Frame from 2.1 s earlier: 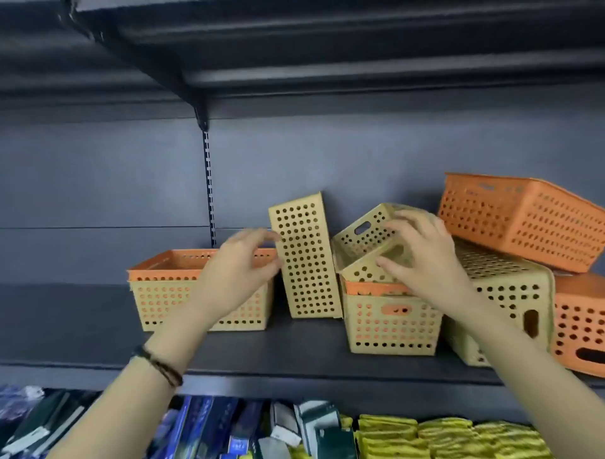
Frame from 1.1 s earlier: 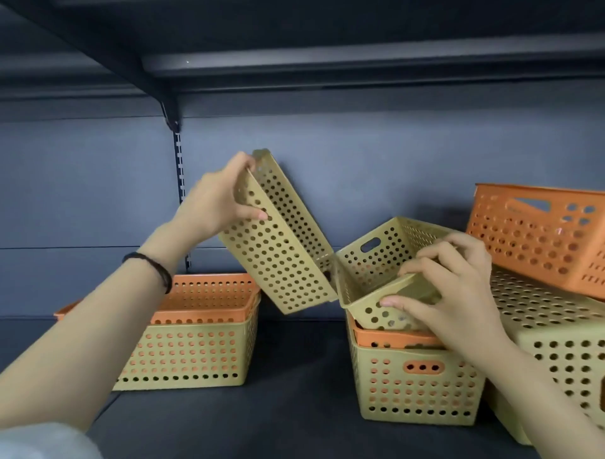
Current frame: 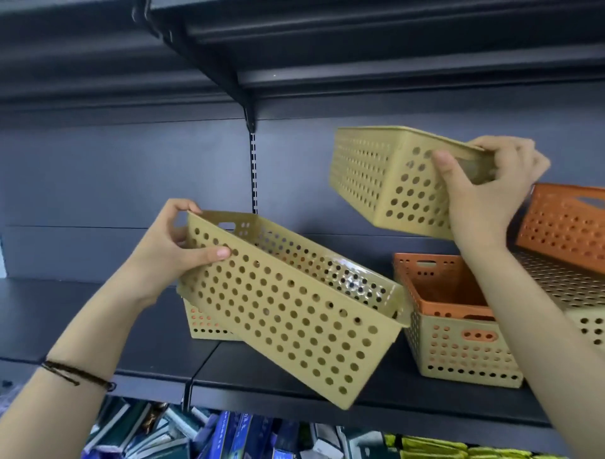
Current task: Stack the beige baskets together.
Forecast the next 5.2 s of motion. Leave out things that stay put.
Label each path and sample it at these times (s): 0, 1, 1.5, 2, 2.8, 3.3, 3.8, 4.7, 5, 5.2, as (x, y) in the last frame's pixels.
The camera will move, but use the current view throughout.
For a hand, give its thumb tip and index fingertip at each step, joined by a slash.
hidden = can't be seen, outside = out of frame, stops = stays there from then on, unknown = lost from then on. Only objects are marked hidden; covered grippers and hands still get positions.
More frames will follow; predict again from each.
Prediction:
beige perforated basket: (295, 303) (285, 403) (281, 388) (245, 388) (228, 371) (263, 357) (276, 351) stops
beige perforated basket: (411, 182) (297, 317) (286, 328) (247, 327) (229, 316) (265, 304) (278, 301) stops
orange perforated basket: (244, 273) (244, 273) (244, 273) (244, 273) (272, 263) (295, 246) (296, 214) (412, 230) (466, 239) (467, 242)
left hand: (228, 259)/(203, 216) (215, 361)/(179, 311) (226, 360)/(177, 299) (181, 380)/(148, 330) (162, 372)/(133, 323) (209, 344)/(185, 297) (204, 279)/(178, 235) (434, 238)/(378, 205) (485, 249)/(447, 218) (459, 244)/(401, 211)
right hand: (440, 147)/(462, 145) (418, 254)/(394, 265) (395, 313)/(358, 311) (343, 303)/(328, 283) (326, 275)/(322, 276) (349, 240)/(346, 241) (376, 208)/(369, 202) (466, 216)/(464, 187) (517, 221)/(504, 198) (503, 216)/(502, 222)

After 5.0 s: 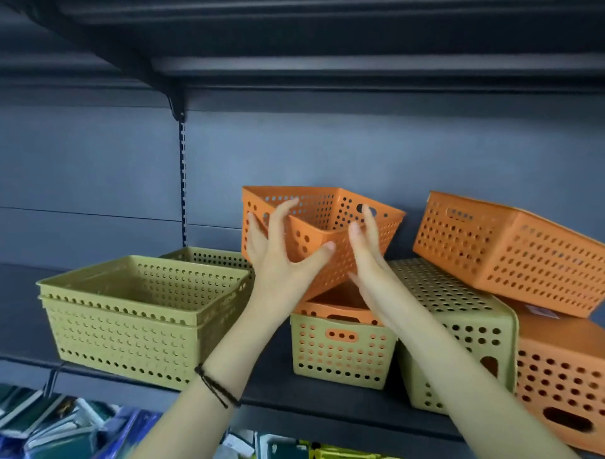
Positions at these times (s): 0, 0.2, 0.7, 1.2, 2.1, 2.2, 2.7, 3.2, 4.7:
beige perforated basket: (142, 341) (142, 341) (142, 341) (142, 341) (142, 341) (142, 341) (124, 341) (131, 244) (202, 269)
beige perforated basket: (147, 292) (147, 292) (147, 292) (147, 292) (147, 292) (147, 292) (135, 290) (136, 196) (206, 251)
orange perforated basket: (321, 238) (337, 243) (342, 260) (349, 266) (345, 285) stops
left hand: (328, 249)/(305, 216) (302, 241)/(264, 207) (329, 269)/(298, 241) (337, 287)/(302, 258) (176, 260)/(179, 254) (128, 261)/(127, 246) (82, 296)/(47, 260) (77, 202)/(34, 169) (159, 276)/(157, 253)
right hand: (341, 221)/(353, 199) (371, 218)/(371, 225) (393, 216)/(378, 217) (393, 238)/(372, 239) (253, 304)/(249, 297) (221, 311)/(222, 294) (156, 347)/(207, 289) (172, 234)/(226, 195) (240, 309)/(239, 295)

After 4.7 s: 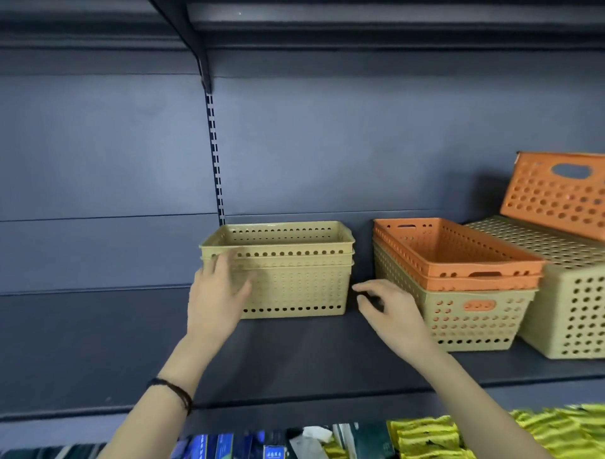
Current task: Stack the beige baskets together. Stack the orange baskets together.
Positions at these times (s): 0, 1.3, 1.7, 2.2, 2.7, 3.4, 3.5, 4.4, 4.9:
orange perforated basket: (456, 248) (456, 248) (456, 248) (456, 248) (456, 248) (456, 248) (456, 248) (446, 268) (470, 207)
orange perforated basket: (463, 281) (463, 281) (463, 281) (463, 281) (463, 281) (463, 281) (463, 281) (449, 288) (479, 253)
orange perforated basket: (558, 194) outside outside (524, 203) (493, 219) (485, 240) (480, 240) (459, 239) (485, 182)
left hand: (250, 278)/(237, 252) (457, 268)/(462, 265) (461, 265)/(454, 250) (509, 194)/(467, 171) (455, 224)/(463, 214) (470, 266)/(430, 252) (476, 285)/(413, 242) (443, 285)/(409, 242) (473, 226)/(430, 181)
right hand: (358, 298)/(350, 284) (591, 205)/outside (602, 203)/outside (556, 234)/(578, 175) (529, 231)/(549, 171) (534, 257)/(521, 223) (529, 261)/(521, 221) (494, 297)/(508, 230) (510, 267)/(577, 180)

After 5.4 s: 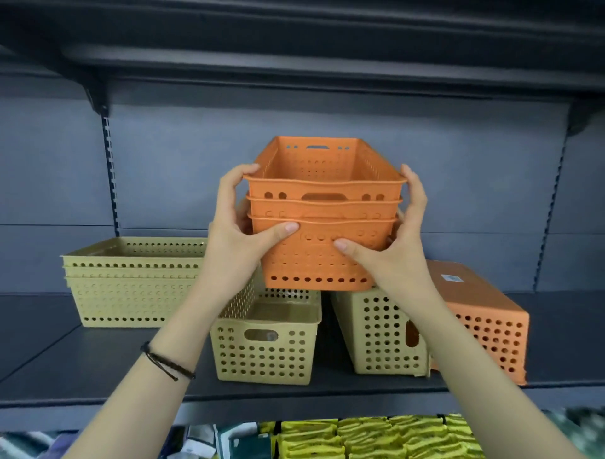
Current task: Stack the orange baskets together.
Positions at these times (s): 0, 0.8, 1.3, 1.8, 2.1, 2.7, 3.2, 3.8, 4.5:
orange perforated basket: (323, 209) (578, 211) outside outside (604, 306) outside stops
orange perforated basket: (321, 251) (499, 250) (599, 292) (565, 340) (545, 336) (541, 329) stops
orange perforated basket: (323, 172) (591, 177) outside outside outside outside stops
orange perforated basket: (477, 320) (477, 320) (477, 320) (477, 320) (477, 320) (483, 318) (500, 316) (527, 275) (495, 270)
left hand: (296, 226)/(260, 172) (493, 193)/(470, 163) outside/(581, 214) (584, 294)/(555, 269) (570, 300)/(569, 277) (517, 344)/(471, 287) (495, 328)/(435, 317) (509, 318)/(482, 270) (478, 262)/(461, 255)
right hand: (336, 241)/(403, 168) (548, 243)/outside outside outside outside outside (539, 360)/(543, 318) (563, 313)/(586, 268) (545, 302)/(527, 279)

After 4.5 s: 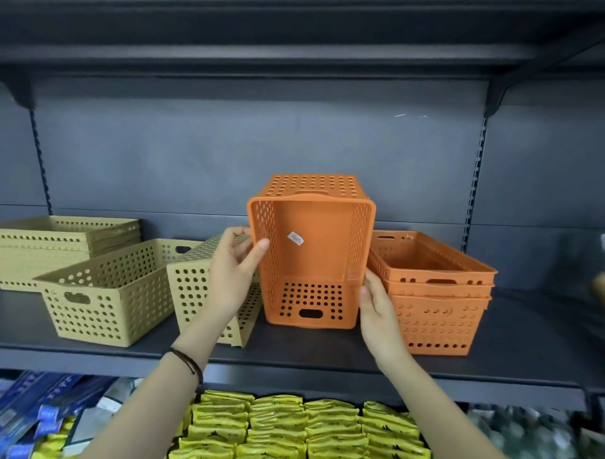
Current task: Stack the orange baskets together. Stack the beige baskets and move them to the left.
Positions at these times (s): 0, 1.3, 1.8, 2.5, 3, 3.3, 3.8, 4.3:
beige perforated basket: (210, 292) (210, 292) (210, 292) (210, 292) (218, 282) (208, 258) (164, 228) (83, 246)
orange perforated basket: (312, 251) (436, 188) (425, 247) (398, 243) stops
left hand: (266, 239)/(261, 233) (410, 153)/(385, 143) (394, 212)/(391, 217) (344, 242)/(353, 240) (214, 296)/(221, 263) (193, 258)/(173, 234) (126, 232)/(101, 193) (37, 241)/(44, 219)
right hand: (359, 286)/(354, 263) (533, 139)/(494, 144) (497, 198)/(463, 216) (429, 238)/(414, 229) (232, 321)/(232, 297) (243, 296)/(234, 281) (179, 252)/(199, 207) (89, 252)/(87, 204)

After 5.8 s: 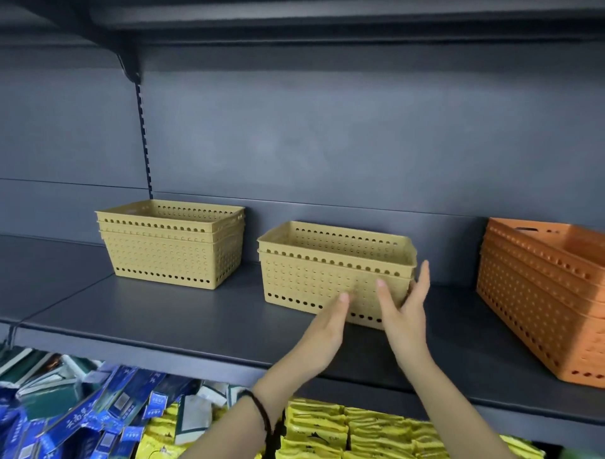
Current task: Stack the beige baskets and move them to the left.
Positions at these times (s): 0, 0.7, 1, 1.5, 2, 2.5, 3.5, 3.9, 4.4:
beige perforated basket: (170, 236) (170, 236) (170, 236) (170, 236) (170, 236) (170, 236) (207, 251) (213, 259) (211, 261)
beige perforated basket: (172, 218) (172, 218) (172, 218) (172, 218) (172, 218) (172, 218) (207, 241) (211, 249) (210, 250)
beige perforated basket: (170, 258) (170, 258) (170, 258) (170, 258) (170, 258) (170, 258) (181, 271) (181, 287) (179, 288)
beige perforated basket: (336, 289) (344, 278) (338, 226) (205, 171) (192, 192) (182, 202) (203, 229) (206, 236) (204, 237)
beige perforated basket: (337, 248) (347, 239) (338, 182) (191, 125) (178, 155) (167, 172) (187, 204) (188, 211) (186, 211)
left hand: (354, 295)/(359, 294) (293, 268)/(291, 256) (269, 211)/(276, 202) (115, 156)/(127, 146) (115, 181)/(121, 172) (103, 194)/(110, 183) (80, 222)/(127, 225) (119, 249)/(103, 244) (126, 249)/(133, 245)
right hand: (377, 278)/(417, 255) (407, 254)/(402, 248) (394, 216)/(395, 200) (237, 156)/(251, 138) (202, 177)/(220, 159) (190, 199)/(209, 180) (240, 247)/(246, 247) (186, 254)/(225, 250) (158, 252)/(212, 238)

